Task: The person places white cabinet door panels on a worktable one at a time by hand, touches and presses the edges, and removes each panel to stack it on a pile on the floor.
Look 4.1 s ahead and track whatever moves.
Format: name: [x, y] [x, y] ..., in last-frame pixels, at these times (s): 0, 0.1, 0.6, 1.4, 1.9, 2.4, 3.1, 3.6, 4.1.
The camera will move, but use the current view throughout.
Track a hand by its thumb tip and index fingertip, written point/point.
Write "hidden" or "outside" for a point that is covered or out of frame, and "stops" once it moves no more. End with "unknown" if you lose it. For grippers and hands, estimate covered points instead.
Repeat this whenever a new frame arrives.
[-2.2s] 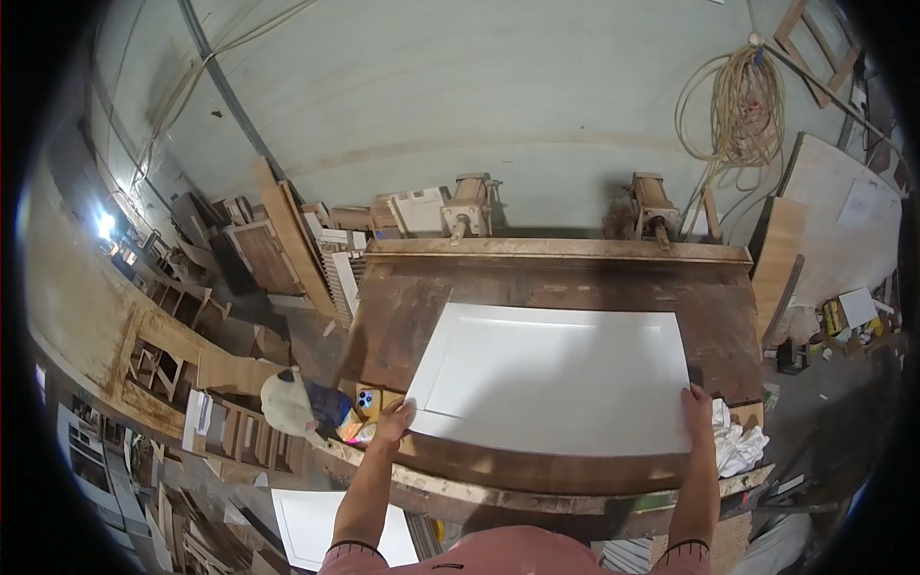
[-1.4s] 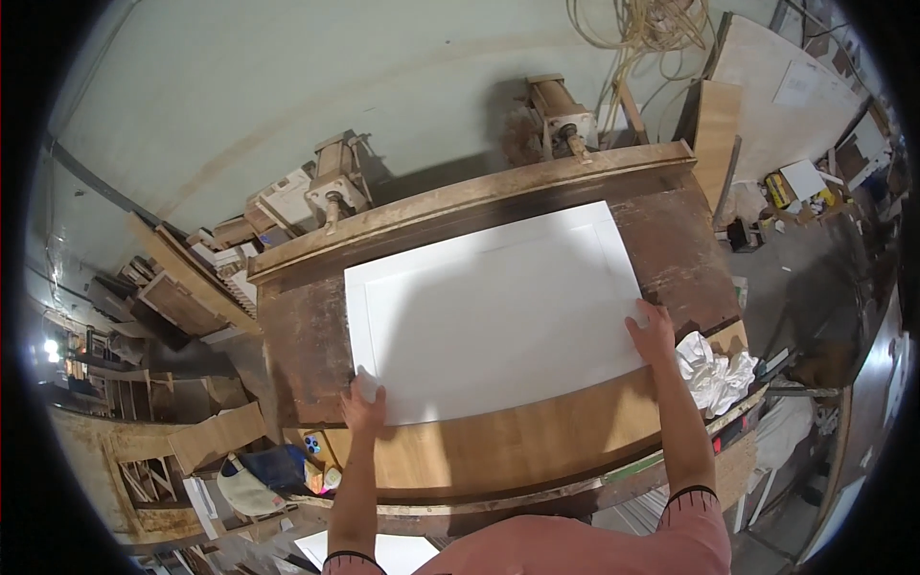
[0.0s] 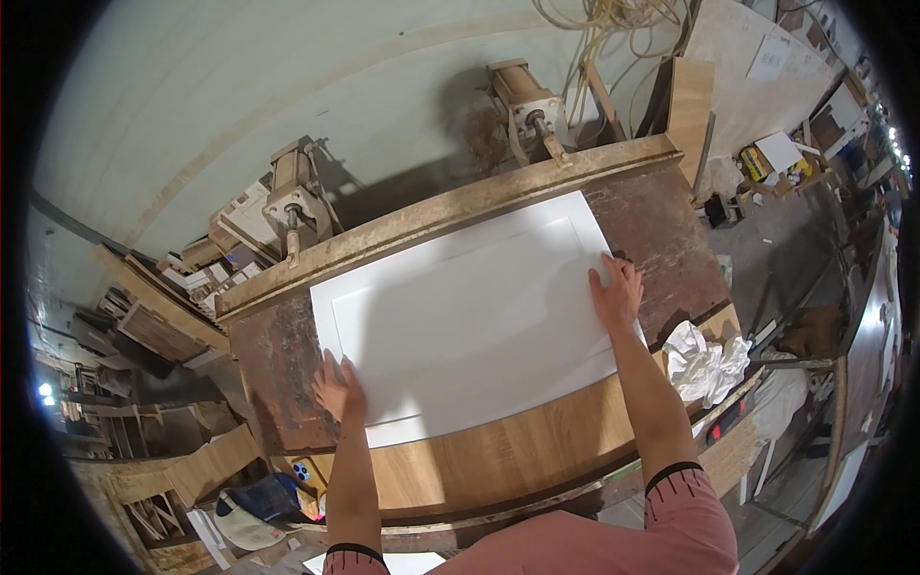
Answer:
white cabinet door panel: [467, 321] [467, 321] [468, 322] [472, 322] [467, 324] [469, 323] [478, 321] [462, 394] [508, 496]
left hand: [346, 361]/[326, 351] [346, 361]/[326, 351] [348, 361]/[327, 350] [351, 362]/[330, 351] [346, 361]/[327, 350] [347, 362]/[327, 352] [324, 341]/[325, 344] [275, 456]/[297, 441] [390, 546]/[393, 527]
right hand: [594, 274]/[606, 254] [595, 273]/[606, 254] [597, 272]/[608, 254] [601, 269]/[610, 249] [596, 271]/[607, 253] [597, 271]/[608, 253] [604, 252]/[609, 245] [730, 311]/[714, 289] [706, 409]/[685, 408]

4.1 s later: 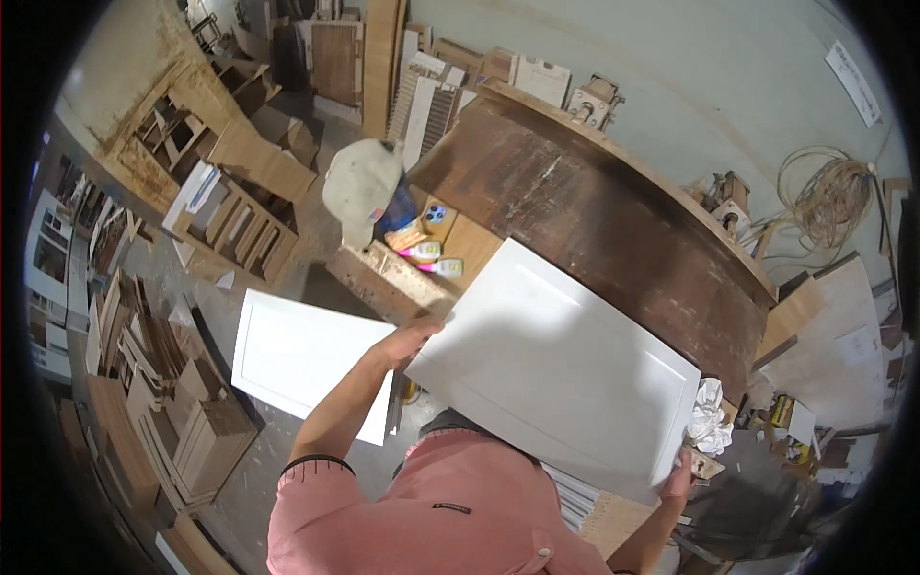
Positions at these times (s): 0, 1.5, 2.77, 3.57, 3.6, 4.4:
white cabinet door panel: [561, 371] [468, 422] [287, 358] [300, 350] stops
left hand: [444, 321]/[451, 315] [398, 424]/[408, 428] [339, 411]/[337, 420] [353, 441]/[350, 444] [356, 442]/[354, 446] [435, 499]/[431, 493]
right hand: [687, 448]/[669, 443] [634, 447]/[632, 437] [425, 416]/[426, 411] [467, 518]/[470, 514] [470, 521]/[472, 518] [568, 548]/[560, 544]

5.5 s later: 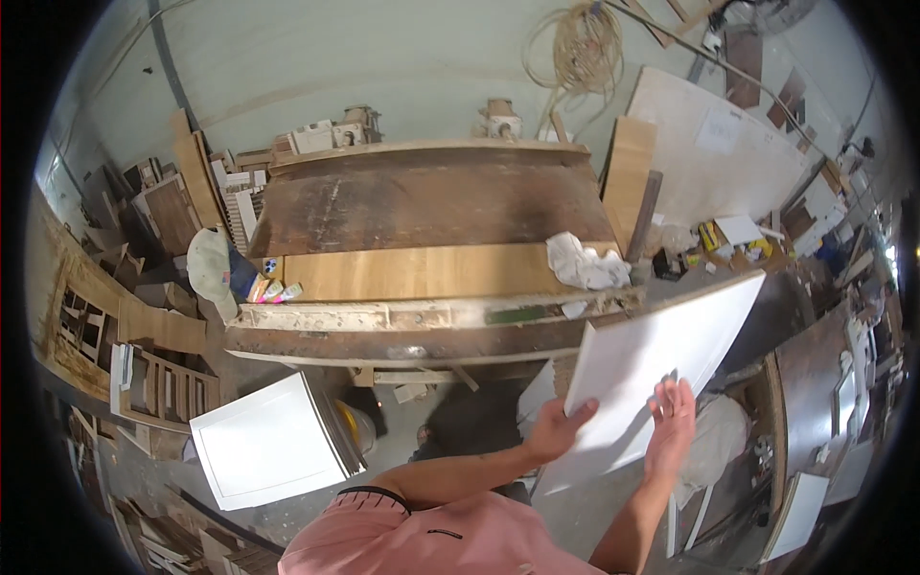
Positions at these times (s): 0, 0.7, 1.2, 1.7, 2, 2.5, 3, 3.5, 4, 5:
white cabinet door panel: [650, 377] [443, 247] [423, 242] [433, 199] [434, 208] stops
left hand: [595, 406]/[593, 405] [266, 259]/[289, 246] [302, 276]/[307, 278] [350, 226]/[337, 223] [340, 249]/[329, 236] [349, 214]/[338, 206] stops
right hand: [686, 403]/[683, 379] [603, 346]/[597, 348] [535, 248]/[538, 244] [520, 220]/[532, 210] [525, 235]/[535, 225] [519, 209]/[528, 199] stops

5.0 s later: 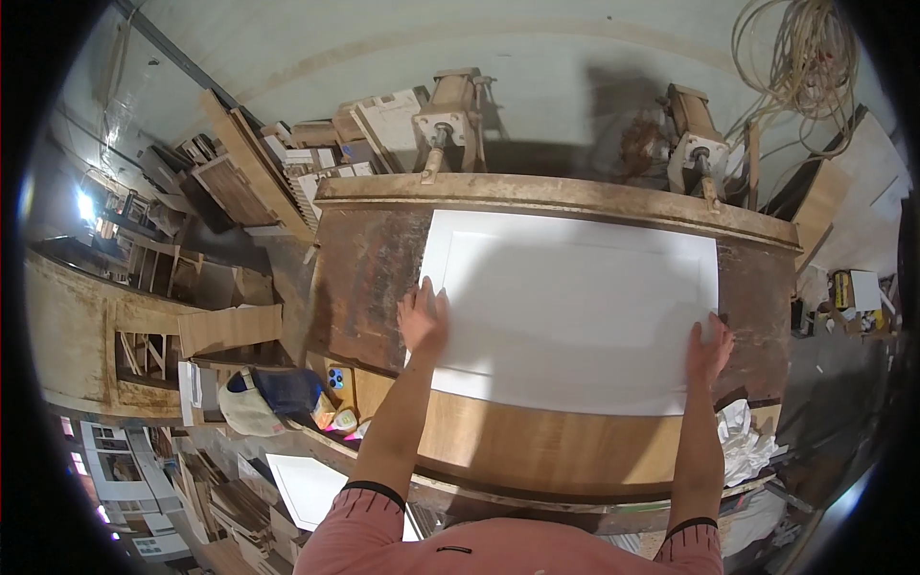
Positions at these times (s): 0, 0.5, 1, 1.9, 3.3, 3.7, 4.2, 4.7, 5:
white cabinet door panel: [572, 310] [583, 312] [590, 310] [586, 311] [536, 425] [478, 540] [483, 539] [494, 542] [518, 566]
left hand: [442, 294]/[427, 278] [443, 295]/[429, 278] [440, 293]/[425, 277] [442, 295]/[427, 277] [326, 362]/[357, 354] [359, 470]/[387, 462] [389, 508]/[394, 493] [385, 502]/[392, 494] [381, 515]/[401, 506]
right hand: [700, 327]/[714, 314] [701, 328]/[716, 316] [697, 327]/[713, 315] [699, 326]/[715, 315] [783, 411]/[777, 386] [742, 484]/[709, 479] [691, 521]/[682, 507] [674, 533]/[671, 521] [656, 546]/[655, 534]

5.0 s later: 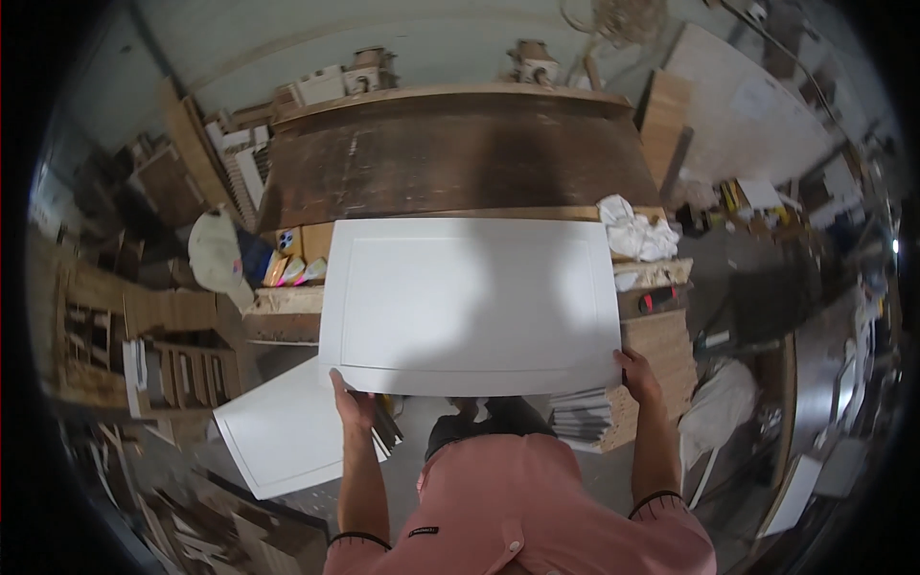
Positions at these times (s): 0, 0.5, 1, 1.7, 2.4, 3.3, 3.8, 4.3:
white cabinet door panel: [471, 305] [481, 324] [436, 384] [276, 450] [287, 446] [319, 426] stops
white cabinet door panel: hidden hidden hidden hidden hidden hidden [629, 426] [653, 432]
left hand: [332, 368]/[350, 360] [389, 394]/[403, 389] [396, 442]/[408, 435] [298, 487]/[302, 487] [351, 466]/[362, 476] [403, 477]/[404, 473] [461, 479]/[453, 477] [509, 476]/[503, 461]
right hand: [618, 351]/[612, 348] [606, 327]/[593, 329] [585, 309]/[583, 309] [332, 374]/[342, 369] [420, 419]/[424, 414] [569, 480]/[567, 480] [631, 423]/[620, 424] [657, 442]/[646, 438]

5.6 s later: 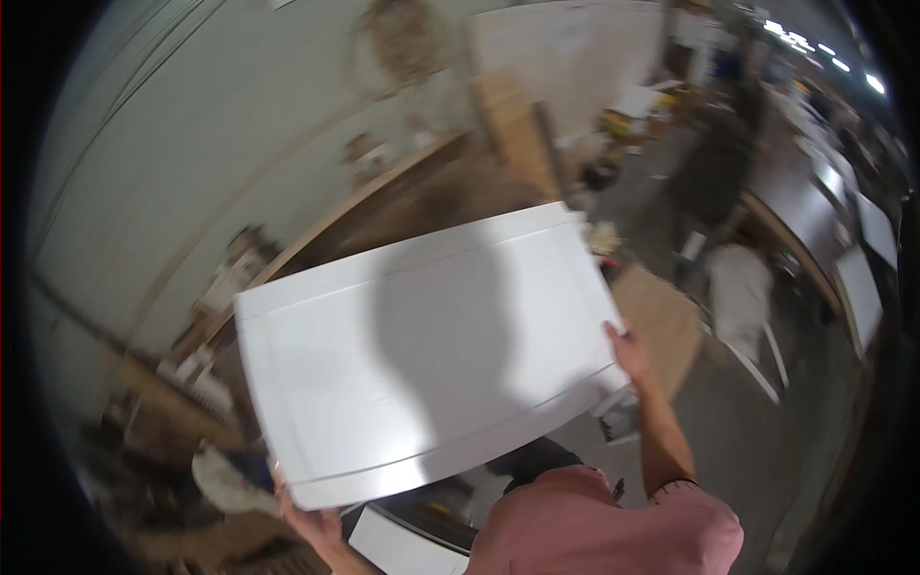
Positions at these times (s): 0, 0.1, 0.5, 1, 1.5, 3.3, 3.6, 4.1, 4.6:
white cabinet door panel: [431, 352] [419, 342] [369, 305] [365, 285] stops
left hand: [305, 493]/[290, 467] [293, 470]/[302, 454] [290, 404]/[299, 404] [314, 374]/[298, 373] [296, 343]/[282, 341] stops
right hand: [609, 325]/[608, 324] [574, 297]/[573, 289] [469, 247]/[469, 241] [461, 249]/[464, 233] [437, 230]/[440, 216] stops

